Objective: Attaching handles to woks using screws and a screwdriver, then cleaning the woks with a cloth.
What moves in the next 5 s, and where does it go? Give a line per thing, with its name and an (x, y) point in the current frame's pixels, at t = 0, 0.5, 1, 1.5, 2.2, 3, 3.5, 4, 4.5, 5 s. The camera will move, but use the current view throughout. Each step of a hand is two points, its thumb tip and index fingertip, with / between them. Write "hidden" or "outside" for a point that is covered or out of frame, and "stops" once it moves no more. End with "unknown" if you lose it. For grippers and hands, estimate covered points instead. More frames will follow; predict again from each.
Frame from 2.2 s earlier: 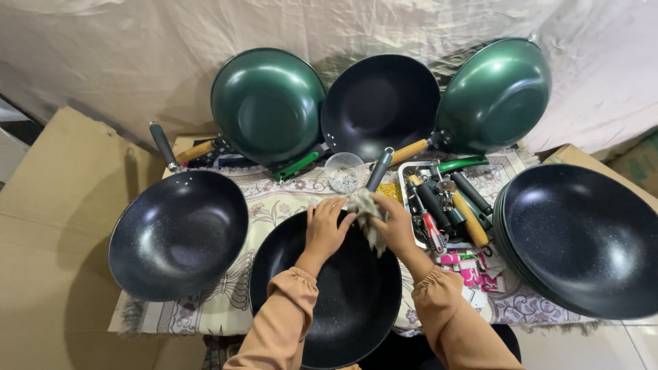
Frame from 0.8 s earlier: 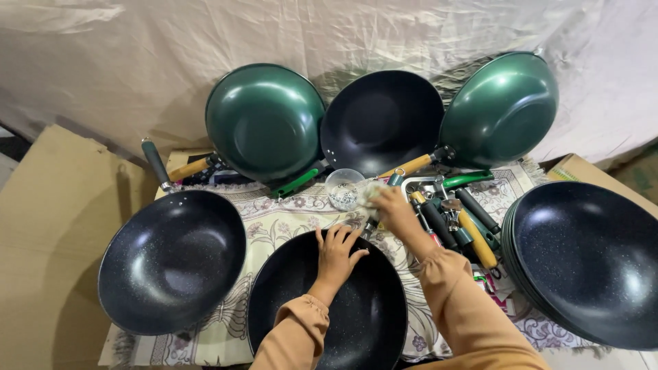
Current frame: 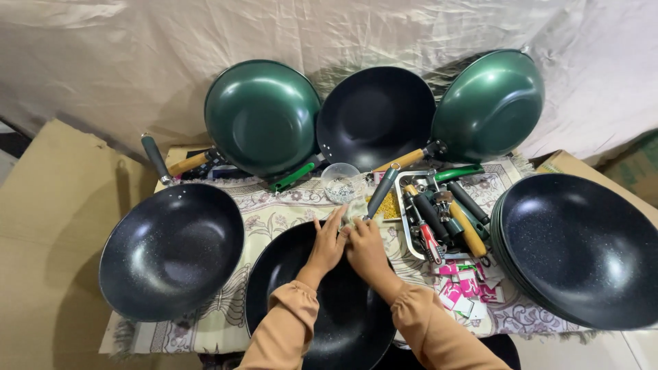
black wok with gray handle: (322, 298) (322, 303) (322, 302) (323, 299) (329, 263) (328, 263) (327, 263) (328, 263) stops
crumpled off-white cloth: (355, 215) (354, 243) (372, 260) (367, 251) (301, 233) (350, 285) (305, 256) (352, 289) (312, 286) (350, 227)
left hand: (350, 226)/(346, 204) (339, 239)/(341, 233) (360, 256)/(359, 248) (356, 249)/(360, 247) (284, 228)/(285, 226) (346, 269)/(349, 269) (291, 247)/(291, 249) (341, 289)/(344, 273) (295, 241)/(299, 212) (271, 235)/(273, 215)
right hand: (348, 239)/(347, 230) (370, 248)/(365, 240) (374, 242)/(374, 239) (358, 219)/(369, 222) (384, 209)/(394, 211) (389, 230)/(393, 220) (386, 235)/(390, 222) (373, 246)/(368, 233) (318, 308)/(323, 298) (362, 228)/(361, 223)

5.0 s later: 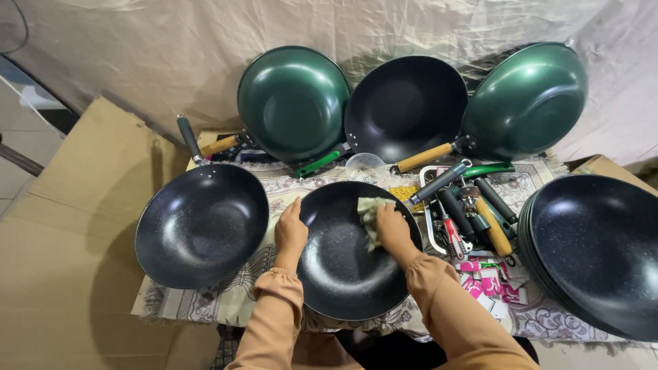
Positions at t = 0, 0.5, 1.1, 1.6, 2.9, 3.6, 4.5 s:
crumpled off-white cloth: (372, 218) (314, 209) (347, 294) (354, 220) (377, 228) (313, 215) (366, 256)
right hand: (384, 220)/(383, 215) (320, 236)/(313, 203) (355, 299)/(346, 289) (367, 230)/(357, 209) (386, 239)/(381, 227) (318, 240)/(306, 208) (375, 270)/(383, 267)

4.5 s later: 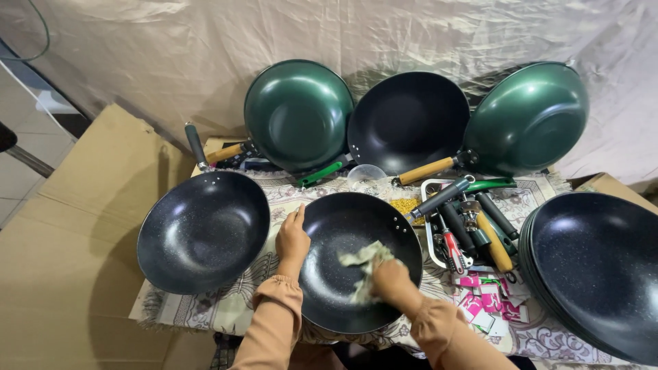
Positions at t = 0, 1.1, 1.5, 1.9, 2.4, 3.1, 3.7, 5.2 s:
crumpled off-white cloth: (367, 267) (370, 263) (321, 293) (316, 231) (360, 237) (317, 288) (385, 271) (365, 248)
right hand: (376, 282)/(384, 279) (385, 266)/(384, 262) (334, 299)/(318, 288) (322, 247)/(316, 229) (371, 246)/(369, 228) (333, 300)/(311, 256) (401, 279)/(398, 268) (363, 268)/(363, 257)

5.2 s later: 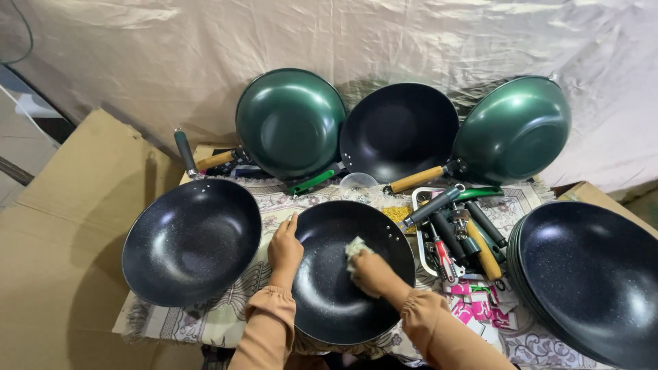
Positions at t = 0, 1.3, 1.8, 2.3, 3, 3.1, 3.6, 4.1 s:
crumpled off-white cloth: (358, 256) (363, 283) (312, 286) (333, 306) (394, 213) (401, 206) (400, 214) (406, 237)
right hand: (357, 276)/(356, 266) (360, 296)/(351, 277) (317, 305)/(307, 285) (333, 324)/(338, 316) (408, 222)/(401, 215) (417, 213)/(413, 206) (412, 229)/(404, 221) (397, 256)/(410, 240)

